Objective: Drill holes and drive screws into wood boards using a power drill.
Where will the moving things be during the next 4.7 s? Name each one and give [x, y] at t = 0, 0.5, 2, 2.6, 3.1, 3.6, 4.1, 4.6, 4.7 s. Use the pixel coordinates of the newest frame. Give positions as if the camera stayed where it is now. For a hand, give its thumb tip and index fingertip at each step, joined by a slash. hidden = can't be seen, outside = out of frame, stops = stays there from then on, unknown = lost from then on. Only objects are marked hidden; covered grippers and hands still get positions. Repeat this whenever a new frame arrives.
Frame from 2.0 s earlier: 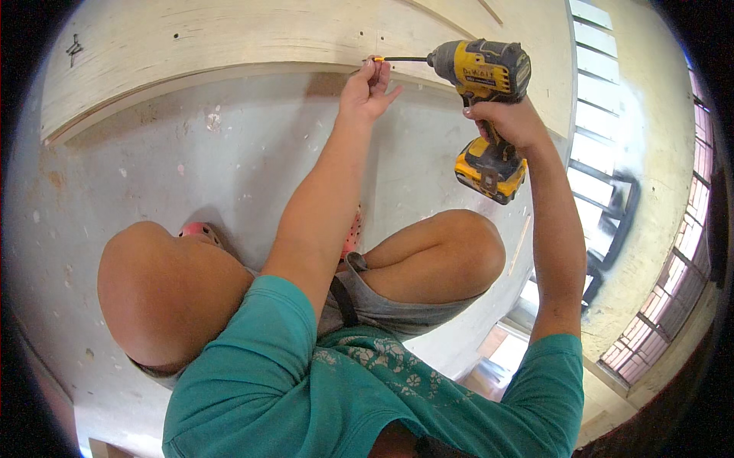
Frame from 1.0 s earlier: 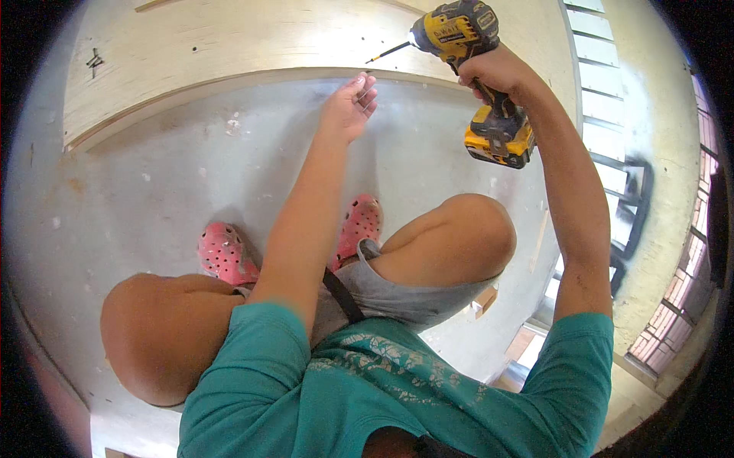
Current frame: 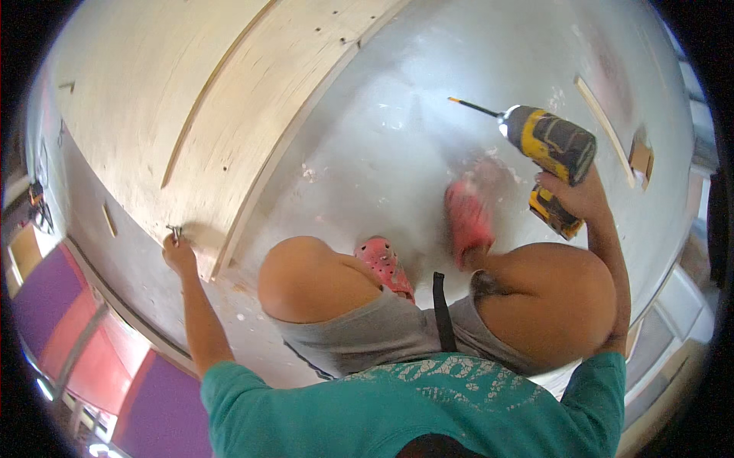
yellow and black cordless drill: [554, 164] [491, 174] [475, 179] [441, 158] [424, 141] stops
black screw: hidden [175, 220] [371, 89] [346, 68] [326, 60] [328, 59] stops
left hand: [176, 241]/[172, 239] [182, 225]/[179, 219] [368, 92]/[362, 87] [351, 72]/[349, 69] [331, 62]/[329, 61] [333, 60]/[330, 60] [332, 56]/[336, 59] [335, 54]/[341, 55] [334, 55]/[341, 55]
right hand: [541, 176]/[545, 148] [480, 189]/[476, 171] [464, 193]/[451, 170] [425, 163]/[424, 164] [412, 151]/[402, 144] [412, 151]/[406, 145] [414, 149]/[410, 148] [414, 150]/[407, 143] [413, 152]/[404, 141]

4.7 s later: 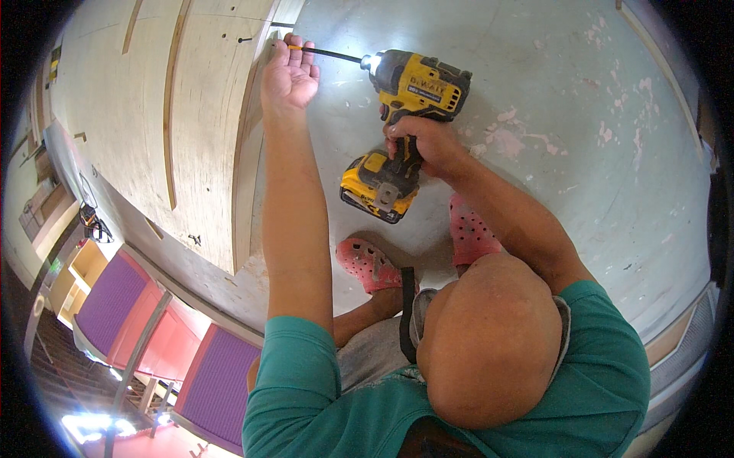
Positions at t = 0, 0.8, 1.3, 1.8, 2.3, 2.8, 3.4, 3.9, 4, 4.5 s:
yellow and black cordless drill: [414, 113] [407, 112] [425, 122] [444, 117] [453, 115] stops
long wooden edge strip: [248, 147] [248, 147] [244, 152] [244, 150] [244, 150] [245, 149] [245, 150] [244, 159] stops
right hand: [393, 130]/[384, 117] [388, 129]/[383, 127] [407, 136]/[402, 134] [427, 130]/[416, 119] [442, 123]/[428, 115] [442, 120]/[432, 117] [442, 117]/[432, 116] [443, 115]/[430, 108] stops

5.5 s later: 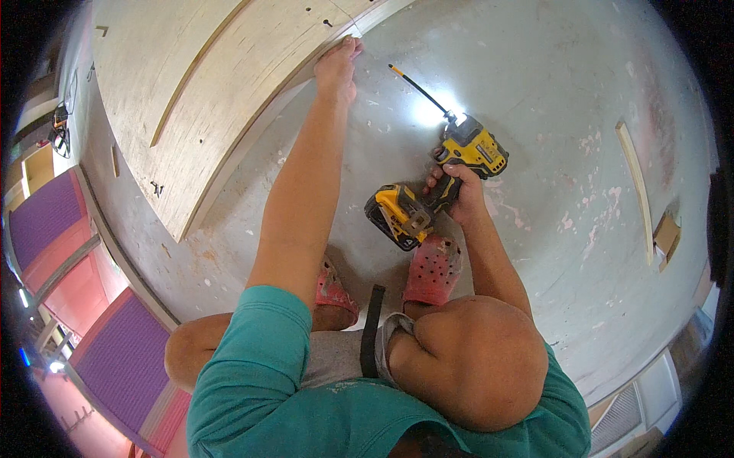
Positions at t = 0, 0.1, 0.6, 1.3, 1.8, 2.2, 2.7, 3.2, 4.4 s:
yellow and black cordless drill: [458, 166] [459, 167] [459, 165] [461, 165] [462, 169] [471, 159] stops
long wooden edge strip: [250, 132] [251, 132] [250, 130] [249, 129] [254, 126] [259, 130] [257, 136] [264, 121] [265, 114]
left hand: [353, 37]/[355, 38] [353, 36]/[355, 38] [348, 34]/[356, 43] [348, 34]/[357, 46] [351, 42]/[355, 43] [334, 74]/[337, 75] [190, 236]/[183, 234] [182, 234]/[188, 229] [179, 234]/[188, 226]
right hand: [449, 167]/[439, 159] [449, 166]/[438, 157] [449, 166]/[437, 155] [448, 168]/[436, 157] [453, 175]/[450, 180] [363, 43]/[371, 49] [364, 42]/[363, 42] [361, 38]/[362, 47] [354, 39]/[359, 45]

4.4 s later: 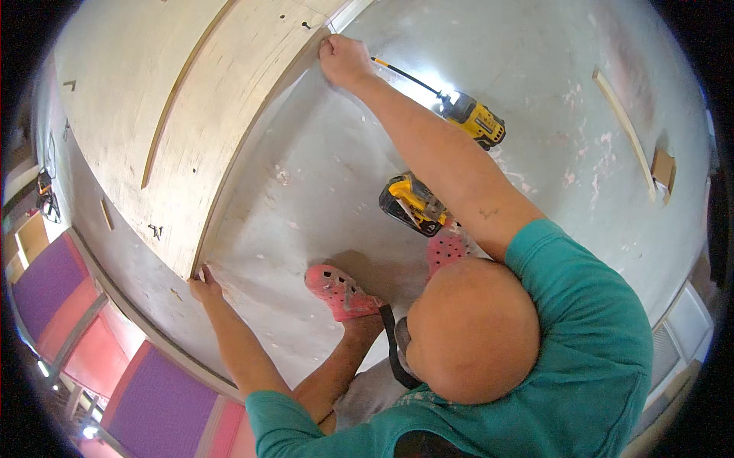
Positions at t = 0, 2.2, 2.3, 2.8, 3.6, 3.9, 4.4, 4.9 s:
yellow and black cordless drill: [463, 133] [463, 133] [470, 139] outside outside outside outside outside
long wooden edge strip: [248, 137] [244, 151] [252, 151] [254, 165] [263, 165] stops
left hand: [185, 277]/[192, 267] [325, 45]/[329, 47] [332, 38]/[333, 40] [344, 40]/[344, 43] [350, 38]/[353, 42] stops
right hand: [322, 44]/[327, 50] [469, 161]/[477, 151] [464, 158]/[464, 156] [450, 31]/[454, 15] outside outside outside outside

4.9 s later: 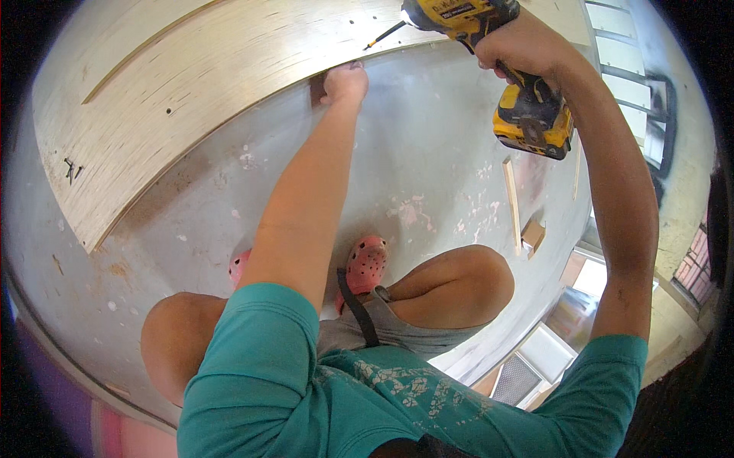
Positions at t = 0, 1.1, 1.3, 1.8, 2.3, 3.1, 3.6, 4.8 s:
yellow and black cordless drill: [487, 40] [477, 38] [472, 26] [435, 22] [478, 84] [389, 145] [397, 157] [433, 177]
long wooden edge strip: [210, 136] [210, 133] [208, 134] [192, 133] [205, 120] [213, 110] [211, 110] [198, 134]
left hand: [363, 64]/[354, 68] [361, 62]/[357, 65] [359, 63]/[354, 65] [340, 62]/[338, 63] [331, 66]/[326, 79] [324, 61]/[318, 75] [324, 61]/[319, 77] [286, 68]/[305, 35]
right hand: [491, 63]/[493, 58] [482, 56]/[485, 53] [467, 44]/[473, 40] [431, 43]/[457, 50] [498, 107]/[499, 99] [380, 142]/[376, 143] [391, 147]/[386, 148] [421, 173]/[422, 170]

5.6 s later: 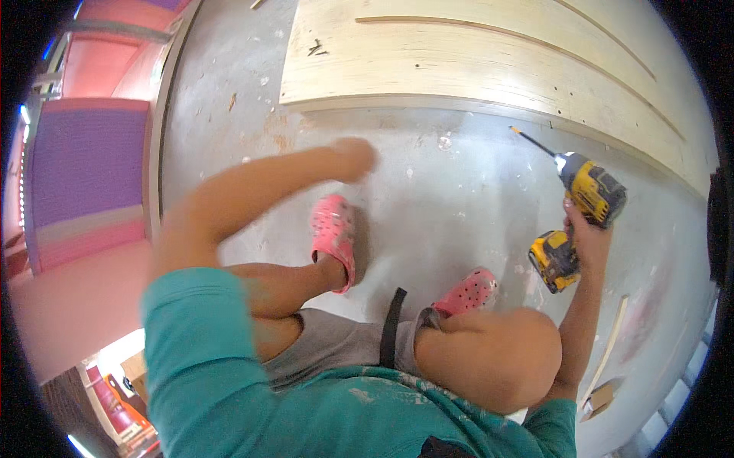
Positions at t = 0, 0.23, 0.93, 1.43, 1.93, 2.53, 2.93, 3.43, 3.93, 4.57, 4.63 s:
yellow and black cordless drill: [583, 208] [534, 192] [453, 218] [473, 204] [509, 249] [505, 266] [514, 262] [558, 223] [564, 157] [543, 94] [539, 92]
black screw: hidden hidden [329, 74] [320, 105] [365, 108] [411, 113] [437, 118] [461, 118] [460, 90] stops
left hand: [366, 172]/[365, 167] [279, 94]/[280, 92] [327, 72]/[333, 70] [311, 106]/[316, 104] [433, 98]/[423, 86] [421, 92]/[420, 76] [436, 116]/[437, 116] [456, 112]/[462, 113] [460, 89]/[465, 88] stops
right hand: [568, 203]/[573, 203] [510, 201]/[519, 195] [430, 238]/[446, 220] [463, 238]/[469, 194] [502, 261]/[504, 247] [494, 276]/[494, 267] [499, 271]/[507, 253] [533, 226]/[543, 207] [535, 166]/[544, 157] [523, 111]/[533, 108] [521, 109]/[531, 106]

